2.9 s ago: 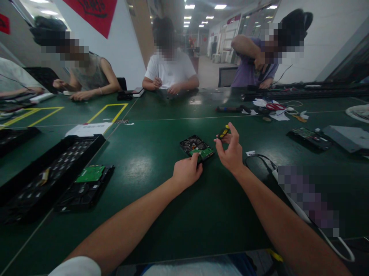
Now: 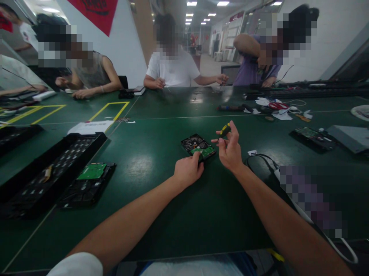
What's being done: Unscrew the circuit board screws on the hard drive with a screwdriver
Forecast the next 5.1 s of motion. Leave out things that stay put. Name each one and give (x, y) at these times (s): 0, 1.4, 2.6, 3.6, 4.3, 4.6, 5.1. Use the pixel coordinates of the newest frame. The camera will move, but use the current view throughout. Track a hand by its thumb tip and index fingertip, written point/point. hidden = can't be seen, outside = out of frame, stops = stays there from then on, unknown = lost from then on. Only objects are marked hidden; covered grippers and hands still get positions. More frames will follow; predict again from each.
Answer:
yellow and black screwdriver: (224, 132) (225, 132) (224, 131) (218, 132) (216, 133) (217, 129) (221, 130)
right hand: (221, 139)/(231, 122) (219, 139)/(233, 120) (224, 136)/(226, 120) (220, 127)/(219, 126) (216, 128)/(215, 128) (217, 124)/(217, 124) (221, 123)/(221, 123)

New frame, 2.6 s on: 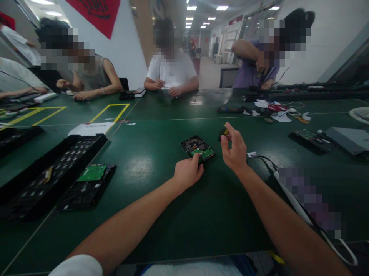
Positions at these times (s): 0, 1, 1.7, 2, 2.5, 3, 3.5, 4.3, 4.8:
yellow and black screwdriver: (223, 133) (217, 134) (215, 135) (216, 131) (220, 132) (218, 133) (219, 132) (221, 134) (221, 134)
right hand: (223, 138)/(225, 123) (219, 129)/(218, 129) (215, 130)/(215, 130) (216, 126)/(216, 127) (220, 125)/(220, 125) (222, 128)/(220, 128) (218, 127)/(219, 127) (224, 129)/(222, 127) (223, 128)/(223, 128)

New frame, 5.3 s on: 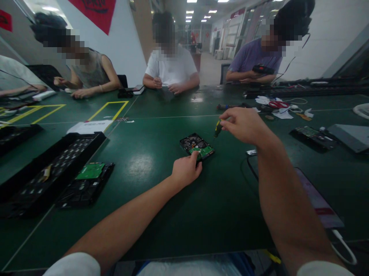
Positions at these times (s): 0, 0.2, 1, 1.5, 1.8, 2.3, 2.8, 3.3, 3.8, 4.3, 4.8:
right hand: (221, 123)/(219, 124) (217, 124)/(215, 122) (218, 123)/(214, 122) (214, 122)/(215, 122) (217, 120)/(213, 121) (216, 122)/(219, 122) (218, 120)/(215, 121) (217, 122)/(219, 122) (218, 135)/(216, 133) stops

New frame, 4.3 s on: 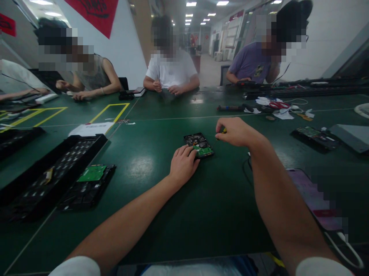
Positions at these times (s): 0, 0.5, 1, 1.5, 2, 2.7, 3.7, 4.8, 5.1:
yellow and black screwdriver: (222, 132) (222, 133) (221, 132) (222, 132) (218, 132) (214, 133) (215, 130) stops
right hand: (218, 135)/(218, 133) (218, 136)/(218, 134) (217, 136)/(217, 133) (217, 135)/(217, 133) (214, 133)/(214, 131) (210, 125)/(210, 130) (213, 119)/(215, 124) (213, 117)/(210, 122) (212, 115)/(209, 123)

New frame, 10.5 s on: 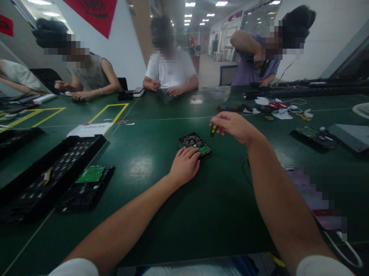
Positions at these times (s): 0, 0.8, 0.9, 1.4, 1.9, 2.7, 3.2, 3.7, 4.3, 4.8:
left hand: (199, 160)/(202, 153) (199, 160)/(202, 153) (198, 160)/(202, 153) (199, 160)/(201, 155) (198, 160)/(199, 155) (196, 155)/(198, 151) (188, 152)/(191, 148) (197, 155)/(190, 148) stops

